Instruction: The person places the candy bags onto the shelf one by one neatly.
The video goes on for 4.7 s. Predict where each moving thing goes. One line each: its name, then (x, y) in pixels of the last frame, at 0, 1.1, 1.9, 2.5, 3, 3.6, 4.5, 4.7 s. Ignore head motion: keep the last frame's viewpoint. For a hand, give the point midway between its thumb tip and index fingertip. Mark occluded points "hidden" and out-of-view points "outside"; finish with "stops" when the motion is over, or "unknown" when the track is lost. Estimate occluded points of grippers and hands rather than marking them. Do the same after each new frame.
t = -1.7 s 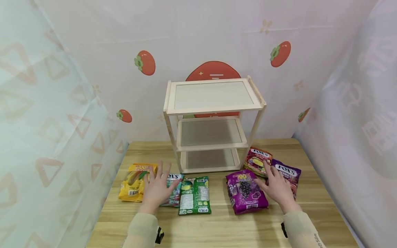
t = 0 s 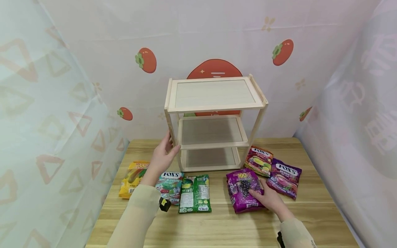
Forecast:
purple grape Lot 100 candy bag: (246, 191) (246, 191) (247, 187) (246, 184) (242, 184) (243, 186) (234, 186) (231, 186)
right hand: (254, 185) (254, 187) (256, 181) (247, 180) (233, 187) (239, 193) (228, 200) (226, 199)

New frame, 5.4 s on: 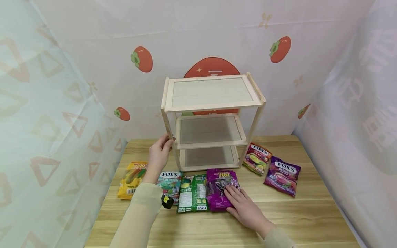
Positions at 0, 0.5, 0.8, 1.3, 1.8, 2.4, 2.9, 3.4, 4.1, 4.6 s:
right hand: (223, 200) (239, 186) (236, 191) (232, 195) (232, 195) (235, 189) (235, 190) (235, 190) (237, 189) (235, 185)

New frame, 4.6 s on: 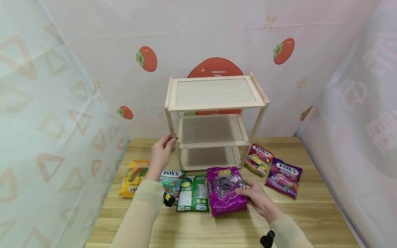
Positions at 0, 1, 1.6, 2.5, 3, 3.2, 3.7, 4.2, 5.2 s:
purple grape Lot 100 candy bag: (227, 190) (221, 181) (217, 173) (213, 162) (212, 155) (211, 151) (209, 144) (208, 134) (202, 118)
right hand: (237, 185) (233, 176) (231, 168) (228, 157) (227, 150) (227, 148) (227, 140) (226, 129) (219, 113)

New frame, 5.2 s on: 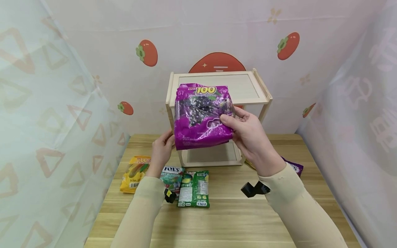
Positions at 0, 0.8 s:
purple grape Lot 100 candy bag: (203, 115) (199, 102)
right hand: (221, 109) (220, 89)

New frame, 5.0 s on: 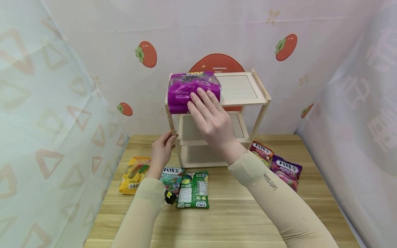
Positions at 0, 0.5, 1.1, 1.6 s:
right hand: (189, 103) (188, 111) (187, 105) (187, 103)

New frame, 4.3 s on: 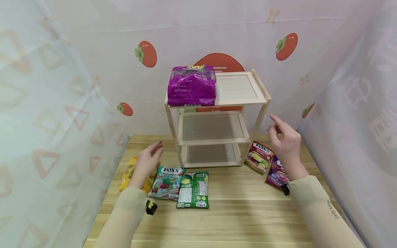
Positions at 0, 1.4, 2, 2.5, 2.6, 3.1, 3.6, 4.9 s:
left hand: (158, 144) (144, 167) (143, 169) (138, 171) (137, 171) (134, 172) (134, 172) (126, 178)
right hand: (270, 120) (254, 127) stops

